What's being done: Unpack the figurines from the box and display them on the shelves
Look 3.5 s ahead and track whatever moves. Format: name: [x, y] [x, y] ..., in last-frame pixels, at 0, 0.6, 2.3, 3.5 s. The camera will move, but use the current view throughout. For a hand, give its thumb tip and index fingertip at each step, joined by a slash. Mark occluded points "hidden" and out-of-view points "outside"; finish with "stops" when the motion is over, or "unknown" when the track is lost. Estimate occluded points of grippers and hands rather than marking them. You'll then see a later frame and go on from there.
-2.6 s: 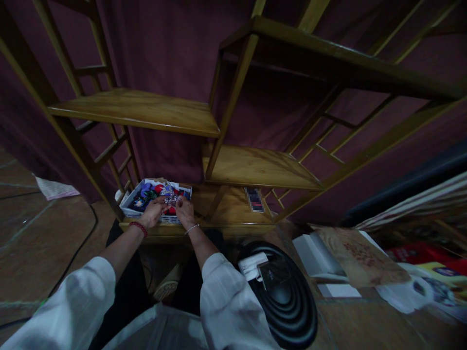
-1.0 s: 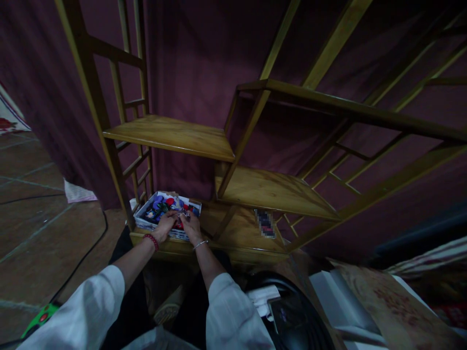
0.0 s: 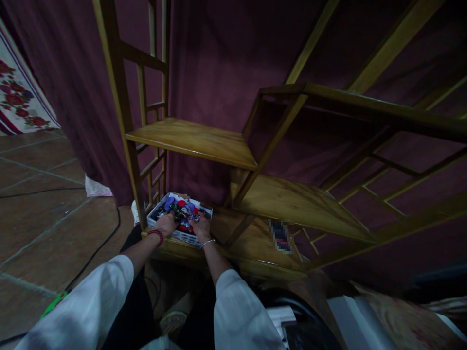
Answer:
right hand: [191, 220]/[196, 212] [194, 218]/[195, 211] [184, 218]/[179, 214] [186, 232]/[187, 237]

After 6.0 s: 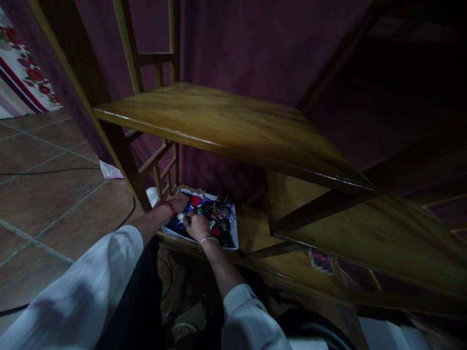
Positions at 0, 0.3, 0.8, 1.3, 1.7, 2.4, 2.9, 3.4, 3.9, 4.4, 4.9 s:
blue-purple figurine: [184, 202] [185, 204] [186, 207] [184, 210] [184, 211] [183, 220] [184, 223] [184, 223] [186, 224] [195, 236] [195, 236]
right hand: [185, 219]/[187, 216] [185, 218]/[186, 214] [185, 216]/[185, 215] [184, 218]/[184, 215] [180, 220]/[182, 215] [184, 218]/[181, 218] [187, 221]/[185, 218] [186, 221]/[186, 218] [189, 228]/[187, 219] [196, 233]/[194, 227] [204, 235]/[201, 240]

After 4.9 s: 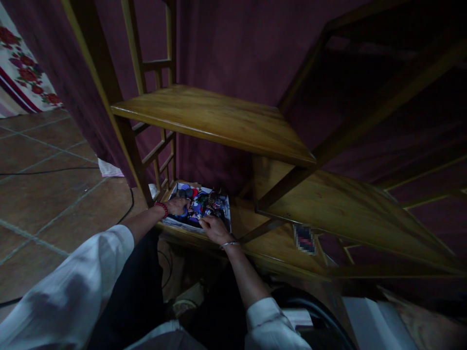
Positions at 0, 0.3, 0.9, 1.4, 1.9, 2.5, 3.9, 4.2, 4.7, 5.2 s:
left hand: [184, 213]/[189, 210] [183, 211]/[189, 211] [190, 213]/[194, 213] [191, 217]/[195, 214] [191, 218]/[192, 214] [192, 219]/[196, 214] [189, 212]/[194, 213] [190, 212]/[194, 213] [203, 201]/[199, 197] [198, 202]/[198, 198]

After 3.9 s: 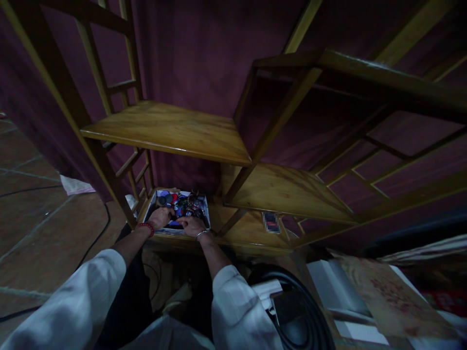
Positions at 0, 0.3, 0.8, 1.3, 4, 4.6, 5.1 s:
left hand: [170, 216]/[175, 216] [171, 216]/[175, 216] [182, 203]/[179, 200] [178, 206]/[178, 201] [193, 204]/[192, 207] [191, 213]/[189, 208] [193, 219]/[186, 211]
right hand: [183, 223]/[177, 222] [183, 223]/[177, 222] [183, 223]/[178, 222] [182, 222]/[178, 222] [199, 210]/[195, 205] [195, 216]/[193, 209] [194, 221]/[191, 214]

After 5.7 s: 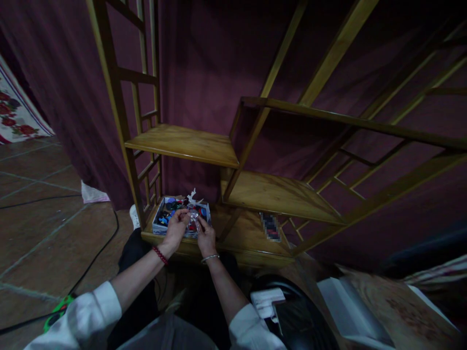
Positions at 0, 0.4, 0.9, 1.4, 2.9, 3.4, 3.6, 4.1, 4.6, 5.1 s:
silver-pink figurine with white horn-like parts: [193, 214] [192, 217] [195, 219] [203, 225] [207, 222] [211, 229] [217, 228] [226, 228] [241, 226] [241, 228]
left hand: [192, 214]/[189, 212] [191, 212]/[189, 208] [195, 215]/[194, 215] [203, 220]/[203, 220] [207, 214]/[208, 218] [208, 223]/[212, 223] [211, 231]/[214, 227] [220, 232]/[220, 228] [237, 234]/[234, 231] [235, 232]/[234, 229]
right hand: [196, 222]/[195, 215] [196, 224]/[194, 217] [200, 231]/[197, 220] [217, 234]/[207, 225] [210, 234]/[208, 225] [218, 238]/[213, 231] [223, 239]/[217, 230] [232, 239]/[228, 229] [249, 238]/[244, 227] [253, 240]/[250, 230]

